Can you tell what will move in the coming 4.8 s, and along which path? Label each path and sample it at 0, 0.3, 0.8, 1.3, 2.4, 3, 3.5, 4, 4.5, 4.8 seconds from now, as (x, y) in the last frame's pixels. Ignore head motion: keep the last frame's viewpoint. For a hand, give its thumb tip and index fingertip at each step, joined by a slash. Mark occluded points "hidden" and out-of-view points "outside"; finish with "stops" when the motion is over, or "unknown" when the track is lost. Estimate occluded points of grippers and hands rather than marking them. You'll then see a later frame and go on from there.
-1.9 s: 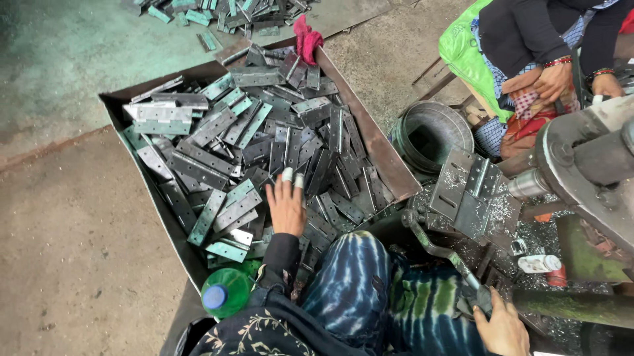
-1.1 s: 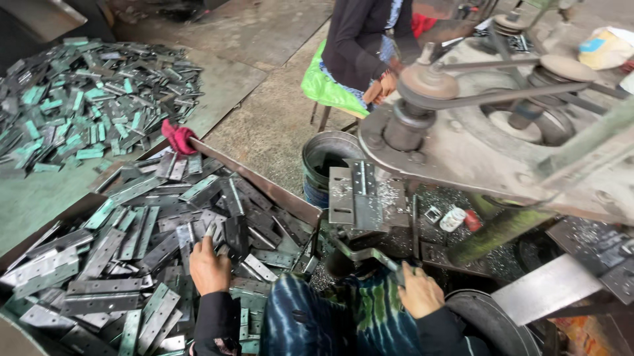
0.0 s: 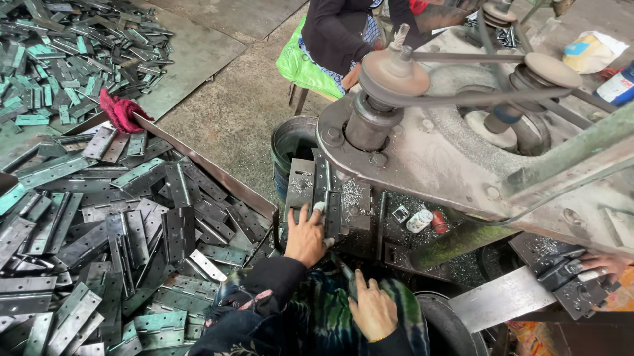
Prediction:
bent metal lever handle: (344, 267) (341, 272) (338, 286) (336, 284) (341, 282) (340, 289) (338, 275) stops
steel hinge: (326, 173) (322, 171) (318, 163) hidden hidden hidden hidden hidden hidden hidden
steel hinge: (330, 214) (328, 209) (324, 205) (325, 197) (327, 194) (326, 181) (324, 210) (324, 210) (346, 221) (328, 221)
left hand: (332, 242)/(318, 222) (325, 239)/(320, 220) (327, 234)/(317, 223) (322, 222)/(318, 217) (327, 220)/(321, 211) (327, 207)/(321, 197) (323, 250)/(314, 244) (319, 235)/(320, 223) (320, 214)/(324, 205) (307, 214)/(302, 195)
right hand: (350, 300)/(359, 268) (345, 301)/(360, 280) (340, 314)/(355, 296) (342, 315)/(355, 295) (347, 310)/(358, 287) (343, 314)/(356, 296) (344, 299)/(355, 282) (344, 300)/(355, 281) (356, 236)/(363, 225) (351, 245)/(351, 233)

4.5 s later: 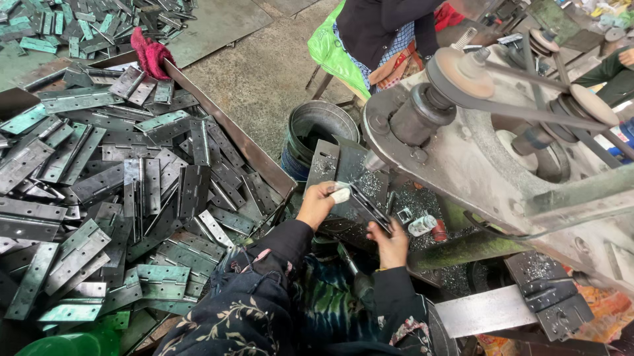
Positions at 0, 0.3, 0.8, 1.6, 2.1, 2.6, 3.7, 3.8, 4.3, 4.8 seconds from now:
bent metal lever handle: (347, 257) (347, 257) (351, 262) (347, 264) (349, 259) (343, 269) (338, 241) stops
steel hinge: (368, 207) (349, 204) (348, 197) (350, 185) (350, 174) (350, 176) stops
left hand: (346, 196)/(350, 187) (330, 193)/(329, 173) (340, 221)/(340, 197) (340, 203)/(336, 195) (343, 198)/(340, 191) (347, 210)/(340, 199) (274, 202)/(268, 184) (243, 225)/(244, 206) (224, 270)/(213, 243) (221, 260)/(226, 233)
right hand: (372, 224)/(379, 214) (364, 231)/(367, 219) (349, 281)/(361, 256) (346, 288)/(358, 269) (350, 282)/(361, 264) (341, 292)/(355, 277) (356, 271)/(367, 252) stops

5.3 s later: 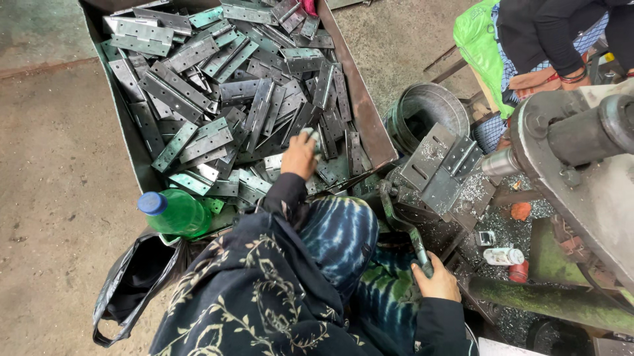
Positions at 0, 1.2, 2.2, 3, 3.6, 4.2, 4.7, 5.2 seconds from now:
bent metal lever handle: (408, 228) (407, 227) (415, 233) (420, 250) (408, 259) (413, 250) (399, 261) (392, 263)
steel hinge: (452, 174) (452, 174) (452, 174) (453, 160) (455, 153) (458, 143) hidden hidden
steel hinge: hidden (260, 185) (389, 153) (426, 200) (431, 192) (438, 183) (447, 173) (450, 166)
steel hinge: (315, 144) (291, 175) stops
left hand: (317, 158)/(316, 138) (275, 196)/(281, 181) (377, 140)/(393, 110) (415, 206)/(425, 192) (415, 210)/(413, 201) (426, 200)/(421, 190) (425, 194)/(424, 187) (437, 187)/(435, 177)
right hand: (412, 264)/(429, 251) (410, 264)/(425, 250) (403, 265)/(420, 251) (399, 268)/(417, 252) (388, 281)/(408, 266) (399, 274)/(416, 263) (383, 280)/(402, 271) (375, 282)/(396, 274)

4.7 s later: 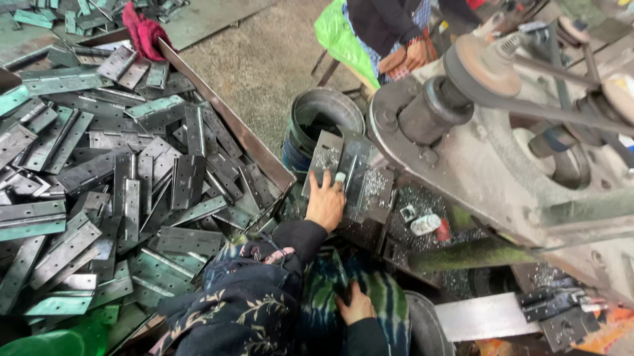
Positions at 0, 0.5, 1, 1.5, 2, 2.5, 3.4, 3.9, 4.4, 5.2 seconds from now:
bent metal lever handle: (341, 272) (336, 276) (344, 264) (341, 269) (348, 249) (349, 257) (345, 257) (345, 260) (345, 260) (339, 272)
steel hinge: (352, 174) (351, 168) (352, 164) (353, 163) (351, 174) (350, 180) (347, 195) (376, 203) (350, 198) (347, 196)
left hand: (340, 201)/(338, 193) (347, 190)/(343, 181) (348, 191)/(341, 181) (347, 185)/(341, 173) (338, 225)/(329, 220) (349, 217)/(338, 193) (339, 214)/(338, 207) (347, 192)/(349, 181) (344, 221)/(339, 199) (341, 214)/(337, 199)
right hand: (337, 293)/(353, 275) (331, 297)/(349, 280) (343, 289)/(356, 269) (336, 293)/(350, 277) (347, 276)/(359, 259) (343, 280)/(357, 264) (343, 279)/(355, 263) (384, 218)/(389, 209) (347, 231)/(349, 217) (335, 294)/(351, 272)

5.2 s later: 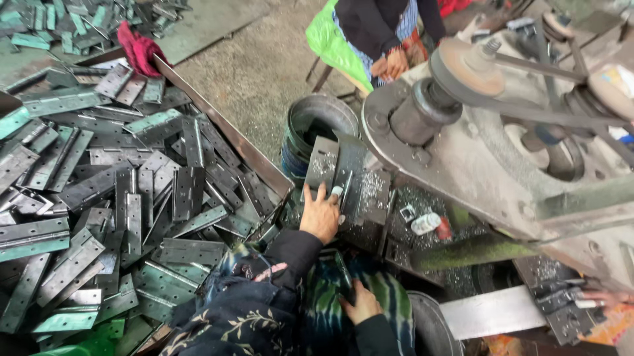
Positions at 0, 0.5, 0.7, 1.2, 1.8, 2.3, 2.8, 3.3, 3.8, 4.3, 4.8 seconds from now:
bent metal lever handle: (343, 271) (342, 276) (346, 267) (342, 279) (339, 273) (345, 252) (333, 236) (334, 238) (343, 250) (345, 254) (345, 262)
steel hinge: (346, 195) (347, 180) (347, 178) (349, 166) (349, 160) (347, 162) (347, 169) (347, 169) (347, 169) (344, 153) (347, 146)
steel hinge: (193, 251) (193, 251) (193, 251) (193, 251) (193, 251) (193, 251) (188, 238) (233, 220) (354, 203) (342, 200) (340, 189)
left hand: (340, 214)/(336, 198) (343, 201)/(337, 189) (341, 200)/(334, 194) (345, 196)/(339, 187) (345, 187)/(337, 179) (330, 190)/(326, 172) (215, 237)/(224, 220) (232, 213)/(246, 195) (339, 207)/(357, 204) (330, 229)/(345, 209) (329, 208)/(338, 195)
right hand: (340, 293)/(355, 270) (338, 294)/(353, 277) (341, 287)/(354, 271) (336, 294)/(353, 277) (337, 294)/(352, 277) (351, 279)/(362, 258) (352, 269)/(364, 250) (348, 272)/(359, 252) (345, 277)/(358, 256) (343, 279)/(357, 257) (343, 287)/(357, 264)

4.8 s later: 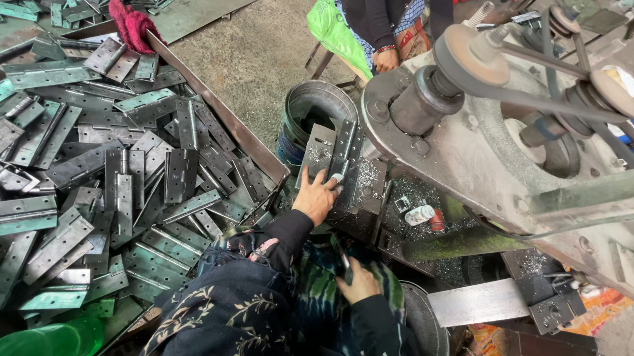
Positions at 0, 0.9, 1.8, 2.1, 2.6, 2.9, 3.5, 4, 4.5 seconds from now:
bent metal lever handle: (341, 255) (330, 269) (336, 267) (341, 254) (338, 258) (342, 250) stops
steel hinge: (342, 181) (341, 161) (344, 162) (345, 150) (347, 151) (343, 178) (337, 190) (339, 189) (355, 203)
left hand: (328, 201)/(338, 188) (334, 190)/(330, 185) (340, 189)/(337, 176) (341, 177)/(335, 170) (341, 175)/(338, 163) (330, 212)/(327, 207) (331, 202)/(331, 193) (330, 208)/(330, 199) (337, 189)/(335, 180)
right hand: (338, 281)/(353, 258) (328, 282)/(345, 269) (332, 281)/(348, 264) (339, 277)/(352, 260) (335, 281)/(349, 265) (338, 273)/(351, 255) (338, 273)/(350, 256) (339, 272)/(351, 253) (361, 231)/(378, 211)

